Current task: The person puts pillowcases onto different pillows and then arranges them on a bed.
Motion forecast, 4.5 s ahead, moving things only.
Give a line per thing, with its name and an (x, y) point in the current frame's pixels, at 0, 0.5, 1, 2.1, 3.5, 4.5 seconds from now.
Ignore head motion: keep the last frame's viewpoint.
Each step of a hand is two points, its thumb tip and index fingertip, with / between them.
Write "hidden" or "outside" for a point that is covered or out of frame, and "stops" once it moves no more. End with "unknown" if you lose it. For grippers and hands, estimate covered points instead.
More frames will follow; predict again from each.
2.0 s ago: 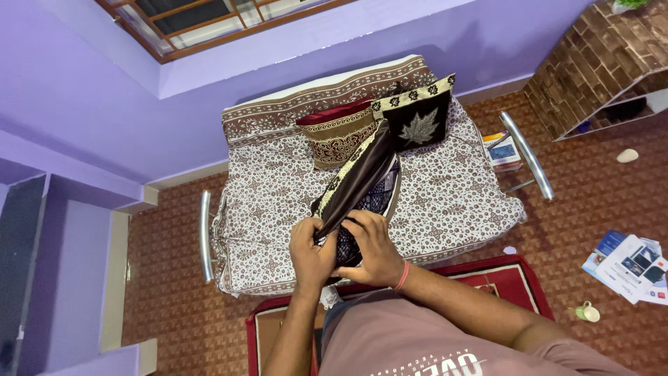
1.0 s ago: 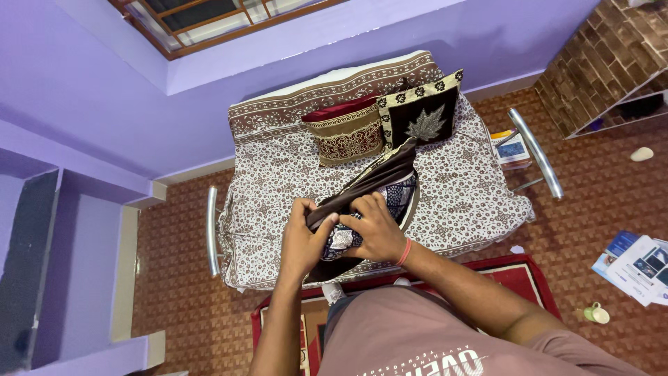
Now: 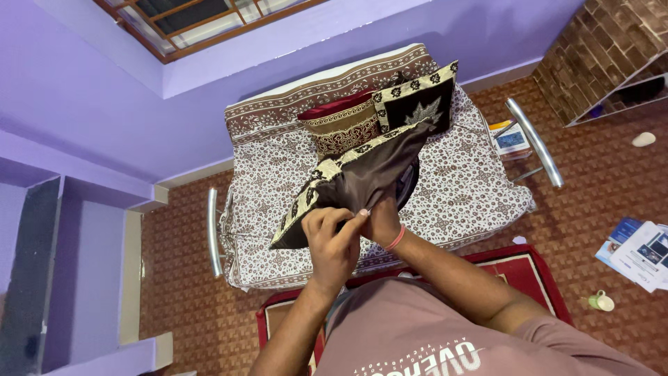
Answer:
brown leaf-pattern pillow with zippered cover: (355, 190) (355, 187) (348, 184) (342, 190) (349, 190) (317, 201)
left hand: (358, 226)/(363, 211) (351, 223)/(296, 179) (334, 214)/(307, 195) (311, 207)/(290, 196) (310, 192)/(298, 191) (228, 218)/(227, 215)
right hand: (346, 208)/(348, 184) (348, 196)/(348, 186) (357, 194)/(360, 206) (340, 197)/(345, 184) (321, 208)/(327, 204) (358, 203)/(358, 183)

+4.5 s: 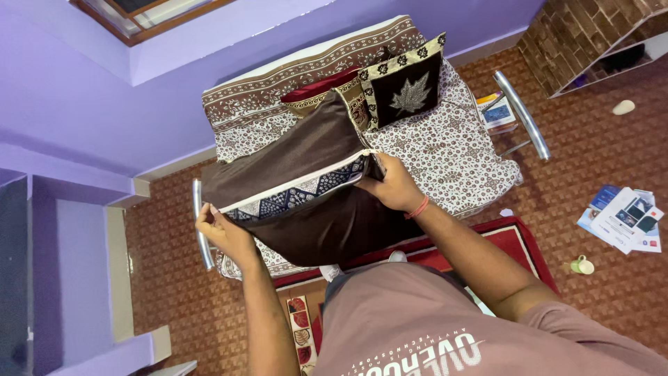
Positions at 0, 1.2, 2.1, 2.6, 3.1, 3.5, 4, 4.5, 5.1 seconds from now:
brown leaf-pattern pillow with zippered cover: (308, 188) (328, 183) (348, 190) (373, 187) (376, 184) (357, 189) (350, 175) (357, 175) (360, 198)
left hand: (215, 210)/(213, 207) (343, 183)/(338, 182) (345, 185)/(339, 185) (274, 189)/(276, 191) (311, 196)/(302, 172) (326, 193)/(310, 172) (323, 206)/(298, 180) (329, 206)/(311, 184) (324, 202)/(304, 174)
right hand: (351, 188)/(350, 167) (359, 188)/(361, 166) (360, 170)/(374, 177) (450, 145)/(447, 150) (452, 128)/(438, 130) (393, 167)/(400, 151) (326, 217)/(320, 212) (334, 208)/(338, 172) (342, 194)/(356, 156)

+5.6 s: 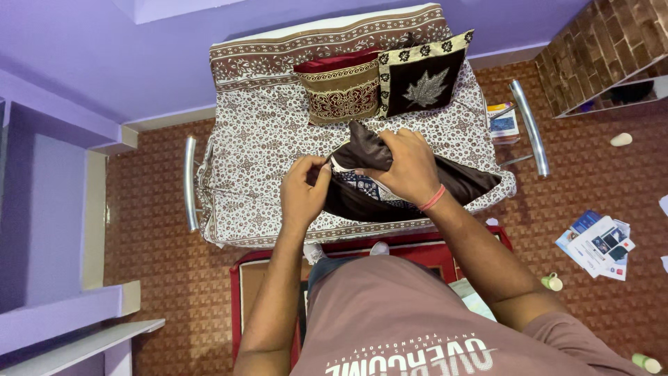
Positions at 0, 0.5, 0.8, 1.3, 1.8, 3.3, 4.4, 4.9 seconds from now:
brown leaf-pattern pillow with zippered cover: (386, 183) (375, 191) (365, 197) (366, 201) (366, 201) (256, 153) (264, 132) (264, 140)
left hand: (327, 166)/(324, 163) (325, 178)/(325, 176) (317, 183)/(324, 184) (322, 181)/(320, 188) (342, 203)/(332, 162) (226, 172)/(200, 171) (194, 166)/(215, 156) (252, 195)/(269, 186)
right hand: (356, 175)/(379, 147) (362, 181)/(380, 142) (364, 180)/(375, 146) (364, 180)/(371, 157) (368, 180)/(373, 156) (304, 133)/(303, 124) (362, 142)/(356, 128) (311, 168)/(322, 151)

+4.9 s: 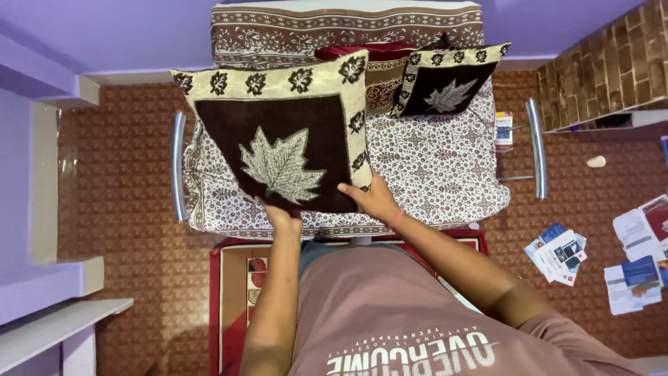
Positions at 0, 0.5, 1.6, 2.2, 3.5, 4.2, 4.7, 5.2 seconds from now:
brown leaf-pattern pillow with zippered cover: (282, 141) (294, 131) (269, 138) (260, 101) (263, 79) stops
left hand: (258, 195)/(274, 184) (232, 138)/(205, 131) (214, 117)/(209, 125) (206, 79)/(200, 78) (264, 142)/(256, 123) (316, 189)/(315, 165) (384, 269)/(391, 248) (397, 276)/(403, 266)
right hand: (341, 187)/(350, 165) (330, 145)/(339, 117) (317, 124)/(319, 120) (311, 82)/(313, 81) (273, 129)/(278, 115) (317, 191)/(329, 167) (386, 266)/(396, 242) (394, 271)/(406, 256)

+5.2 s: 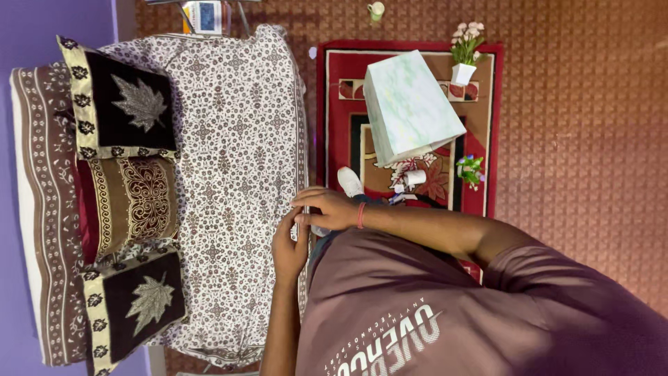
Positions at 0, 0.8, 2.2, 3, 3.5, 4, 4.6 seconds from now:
green-white marble-pattern box table: (411, 107) (411, 107) (411, 107) (401, 125) (404, 117) (402, 108) (397, 105)
left hand: (304, 220)/(298, 208) (324, 216)/(323, 204) (377, 77)/(374, 77) (389, 59)/(385, 63) (397, 64)/(392, 64) (396, 58)/(388, 59) (385, 79)/(390, 63)
right hand: (300, 221)/(290, 202) (337, 212)/(333, 198) (421, 68)/(425, 67) (367, 78)/(386, 68) (369, 90)/(389, 78) (373, 104)/(388, 92) (385, 101)/(392, 97)

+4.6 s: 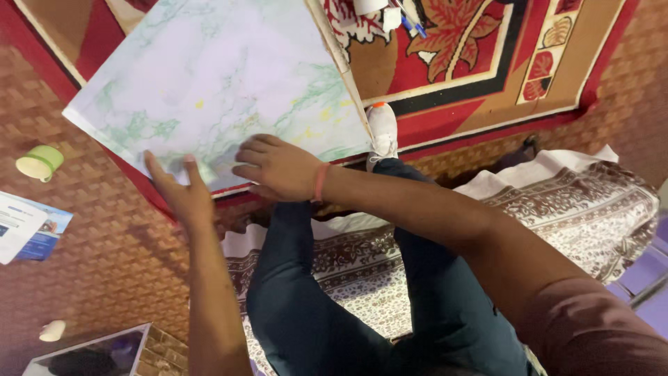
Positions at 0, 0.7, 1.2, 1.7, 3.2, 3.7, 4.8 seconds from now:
green-white marble-pattern box table: (224, 89) (244, 86) stops
white pen holder cup: (369, 4) (369, 4) (369, 4) outside (432, 52) (487, 72) hidden
bunch of blue pens: (411, 21) (411, 21) (411, 21) (395, 12) (471, 78) (568, 95) hidden
left hand: (190, 157)/(149, 151) (435, 54)/(427, 37) (390, 16)/(360, 2) outside (450, 62)/(395, 58) (489, 86)/(470, 76) unknown
right hand: (256, 188)/(237, 169) (459, 48)/(455, 38) (423, 29)/(431, 6) (392, 25)/(406, 3) (467, 90)/(467, 68) (556, 124)/(568, 62) unknown

